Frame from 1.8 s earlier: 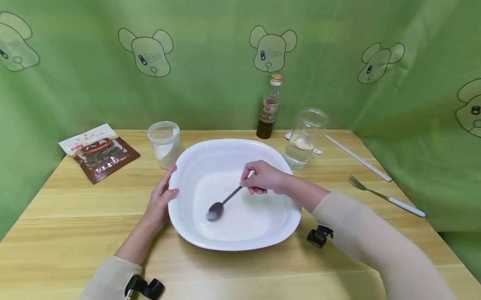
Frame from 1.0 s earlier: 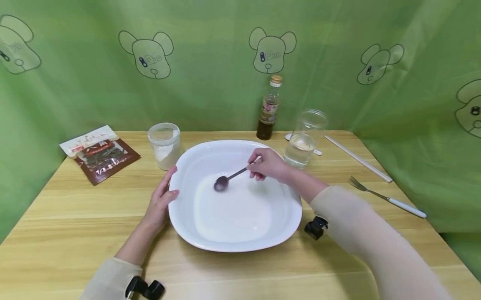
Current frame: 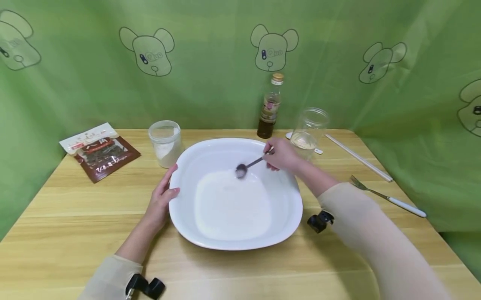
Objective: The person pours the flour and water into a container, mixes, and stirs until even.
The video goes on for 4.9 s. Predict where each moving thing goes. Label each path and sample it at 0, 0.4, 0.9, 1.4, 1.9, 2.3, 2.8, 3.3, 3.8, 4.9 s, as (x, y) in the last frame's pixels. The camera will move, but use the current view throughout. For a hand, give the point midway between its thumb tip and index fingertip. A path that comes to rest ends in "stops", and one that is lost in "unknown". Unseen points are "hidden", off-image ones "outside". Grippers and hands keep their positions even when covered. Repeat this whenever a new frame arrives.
dark metal spoon: (253, 163) (228, 201) (272, 182) (233, 167) (233, 208) (273, 178) (227, 170) (251, 204) (254, 165) (269, 178)
right hand: (276, 157) (258, 186) (293, 167) (257, 163) (259, 191) (294, 165) (253, 166) (275, 186) (278, 159) (292, 166)

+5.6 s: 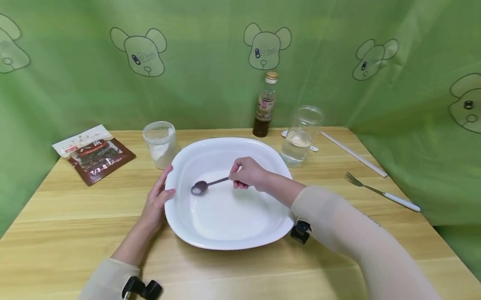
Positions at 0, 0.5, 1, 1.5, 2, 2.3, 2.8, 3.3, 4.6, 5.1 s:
dark metal spoon: (216, 182) (257, 209) (261, 164) (218, 175) (244, 206) (265, 184) (232, 175) (259, 196) (258, 193) (238, 171)
right hand: (244, 178) (278, 190) (283, 156) (244, 171) (271, 192) (289, 169) (260, 167) (282, 180) (280, 178) (263, 163)

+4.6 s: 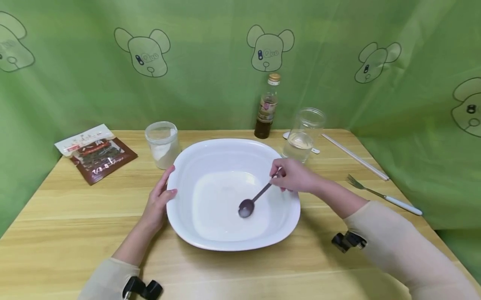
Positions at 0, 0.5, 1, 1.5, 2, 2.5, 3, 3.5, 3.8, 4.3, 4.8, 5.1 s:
dark metal spoon: (259, 194) (239, 172) (243, 206) (263, 176) (228, 183) (256, 196) (255, 167) (223, 195) (250, 201) (249, 168) (222, 197) (258, 202)
right hand: (282, 179) (265, 164) (268, 189) (286, 164) (256, 174) (280, 182) (279, 158) (252, 183) (276, 187) (275, 161) (253, 186) (281, 185)

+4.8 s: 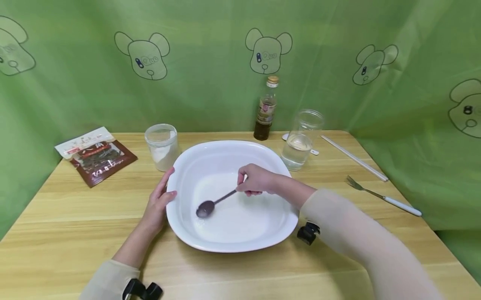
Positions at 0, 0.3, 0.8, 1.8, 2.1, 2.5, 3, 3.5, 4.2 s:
dark metal spoon: (222, 198) (257, 204) (264, 168) (252, 207) (263, 182) (238, 190) (254, 174) (217, 178) (268, 192)
right hand: (252, 187) (280, 186) (286, 156) (274, 189) (285, 168) (268, 178) (279, 164) (245, 172) (288, 175)

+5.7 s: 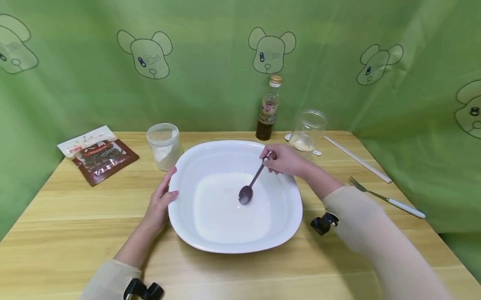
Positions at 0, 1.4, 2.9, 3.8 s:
dark metal spoon: (255, 178) (229, 175) (225, 194) (236, 169)
right hand: (274, 163) (256, 167) (253, 182) (262, 163)

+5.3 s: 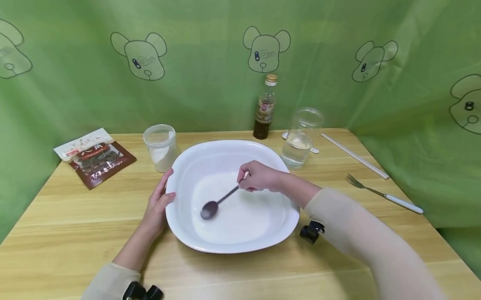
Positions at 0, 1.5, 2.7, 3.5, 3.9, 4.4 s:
dark metal spoon: (225, 197) (216, 183) (229, 169) (271, 191) (257, 166) (220, 191)
right hand: (253, 184) (245, 176) (256, 165) (289, 175) (281, 158) (249, 183)

